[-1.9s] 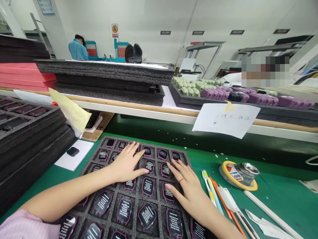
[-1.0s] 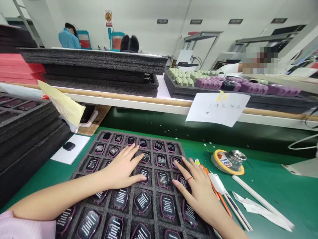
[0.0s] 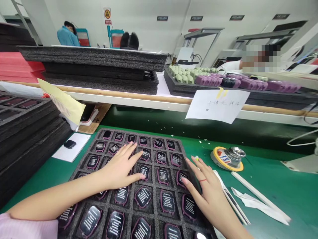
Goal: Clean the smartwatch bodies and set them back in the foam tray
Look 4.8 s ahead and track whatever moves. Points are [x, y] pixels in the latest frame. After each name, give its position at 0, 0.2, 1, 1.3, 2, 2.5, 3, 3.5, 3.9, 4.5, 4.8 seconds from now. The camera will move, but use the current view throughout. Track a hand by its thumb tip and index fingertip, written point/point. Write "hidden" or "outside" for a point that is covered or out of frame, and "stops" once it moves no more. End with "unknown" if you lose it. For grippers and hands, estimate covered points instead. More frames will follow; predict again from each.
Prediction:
orange cleaning stick: [210, 179] [210, 179] [210, 179] [210, 179] [210, 179] [210, 179] [210, 179] [210, 179] [210, 179] [218, 177] [222, 176]
white brush: [226, 191] [226, 191] [226, 191] [226, 191] [226, 191] [226, 191] [226, 191] [226, 191] [226, 191] [224, 171] [224, 168]
left hand: [145, 178]/[143, 152] [141, 191]/[140, 161] [141, 206]/[144, 173] [144, 206]/[145, 172] [142, 204]/[144, 170] [133, 226]/[145, 193] [132, 229]/[144, 194] outside/[147, 208] outside/[159, 212] [156, 212]/[163, 193] [157, 190]/[162, 177]
right hand: [184, 179]/[185, 160] [179, 196]/[176, 172] [186, 202]/[184, 179] [175, 204]/[173, 178] [187, 202]/[185, 179] [199, 215]/[195, 189] [199, 237]/[192, 209] [199, 229]/[194, 201] [211, 193]/[208, 188] [210, 179]/[215, 178] [214, 178]/[220, 177]

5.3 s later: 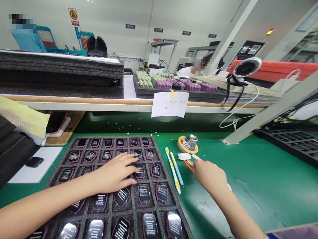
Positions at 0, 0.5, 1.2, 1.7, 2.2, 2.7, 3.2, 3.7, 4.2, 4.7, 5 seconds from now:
orange cleaning stick: [189, 164] [183, 159] [155, 133] [159, 130] [158, 130] [158, 131] [149, 132] [145, 133] [145, 132] [131, 133] [130, 134]
left hand: [135, 181]/[139, 171] [134, 156]/[135, 154] [149, 148]/[149, 142] [149, 145]/[148, 141] [148, 143]/[147, 137] [149, 149]/[142, 142] [136, 146]/[135, 142] [136, 149]/[133, 139] [128, 149]/[124, 146] [123, 150]/[122, 140] [124, 151]/[121, 140]
right hand: [190, 168]/[196, 170] [186, 163]/[185, 163] [151, 135]/[151, 133] [149, 133]/[149, 132] [147, 134]/[147, 133] [147, 134]/[147, 133] [140, 132]/[140, 132] [137, 135]/[137, 134] [137, 134]/[136, 133] [124, 134]/[124, 133] [124, 136]/[124, 135]

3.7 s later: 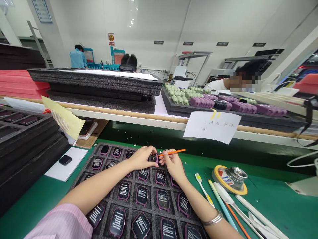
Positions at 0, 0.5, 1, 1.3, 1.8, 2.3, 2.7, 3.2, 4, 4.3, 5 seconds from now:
orange cleaning stick: [172, 153] [173, 151] [158, 149] [157, 150] [157, 150] [147, 145] [143, 148] [143, 148] [130, 144] [131, 145] [127, 146]
left hand: [159, 168]/[156, 154] [150, 166]/[145, 160] [144, 166]/[144, 154] [145, 166]/[143, 153] [140, 164]/[134, 157] [131, 163]/[130, 156] [130, 163]/[129, 153] [129, 162]/[123, 154] [117, 160]/[117, 156] [118, 160]/[116, 155] [117, 160]/[115, 149]
right hand: [161, 151]/[160, 149] [160, 149]/[159, 148] [146, 147]/[146, 146] [146, 149]/[145, 148] [145, 150]/[144, 148] [137, 144]/[137, 142] [133, 147]/[133, 145] [133, 148]/[133, 146] [119, 143]/[119, 142] [120, 144]/[120, 142] [118, 146]/[118, 145]

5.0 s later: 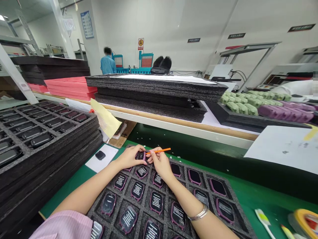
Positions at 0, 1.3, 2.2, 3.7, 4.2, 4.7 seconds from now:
orange cleaning stick: [158, 151] [160, 151] hidden [148, 148] stops
purple smartwatch body: hidden hidden [142, 154] [130, 152] stops
left hand: [147, 164]/[145, 152] [151, 163]/[150, 153] [148, 153]/[146, 154] [135, 153]/[135, 146] stops

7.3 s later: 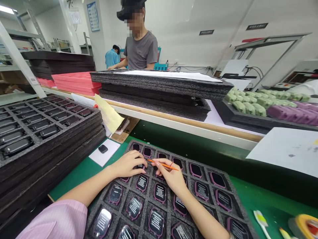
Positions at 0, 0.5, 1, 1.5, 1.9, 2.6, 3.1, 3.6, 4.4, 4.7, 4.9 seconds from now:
orange cleaning stick: [163, 165] [162, 168] [161, 169] [186, 174] [184, 172] [185, 174] [185, 174] [213, 184] [205, 185] [209, 184] [247, 191]
purple smartwatch body: hidden hidden hidden hidden hidden hidden hidden [183, 183] [181, 177] [182, 178] [190, 182]
left hand: [146, 173]/[147, 167] [146, 173]/[145, 160] [146, 172]/[147, 163] [166, 182]/[167, 173] [167, 184]/[166, 174] [163, 182]/[164, 168] [163, 182]/[166, 169] [189, 196]/[187, 185] [179, 191]/[180, 171] [179, 190]/[181, 175] [193, 197]/[197, 186]
right hand: [154, 161]/[153, 161] [153, 163]/[152, 165] [154, 165]/[154, 167] [176, 169]/[173, 168] [176, 166]/[173, 166] [173, 168]/[170, 169] [174, 168]/[172, 169] [197, 173]/[193, 173] [191, 177]/[189, 179] [196, 175]/[193, 176] [225, 177]/[218, 175]

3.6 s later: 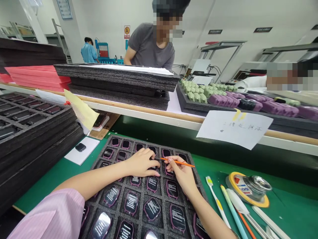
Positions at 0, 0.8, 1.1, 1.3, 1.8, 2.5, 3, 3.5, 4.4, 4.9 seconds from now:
orange cleaning stick: [178, 163] [171, 165] [174, 163] [199, 163] [195, 170] [190, 170] [221, 172] [213, 176] [219, 176] [228, 194]
purple smartwatch body: [171, 170] [171, 170] [171, 170] [171, 170] [165, 166] [165, 165] hidden hidden [168, 166] [168, 166]
left hand: [160, 176]/[159, 168] [152, 174]/[153, 157] [153, 173]/[154, 160] [163, 177]/[166, 167] [171, 175]/[172, 168] [169, 176]/[170, 162] [190, 185]/[189, 175] [189, 180]/[188, 172] [204, 215]/[200, 201] [194, 202]/[194, 195]
right hand: [166, 156]/[164, 157] [161, 160]/[160, 162] [165, 158]/[163, 159] [185, 156]/[181, 155] [183, 162]/[180, 162] [177, 164]/[175, 164] [210, 165]/[201, 164] [199, 167]/[195, 165] [203, 166]/[199, 164] [211, 183]/[203, 182]

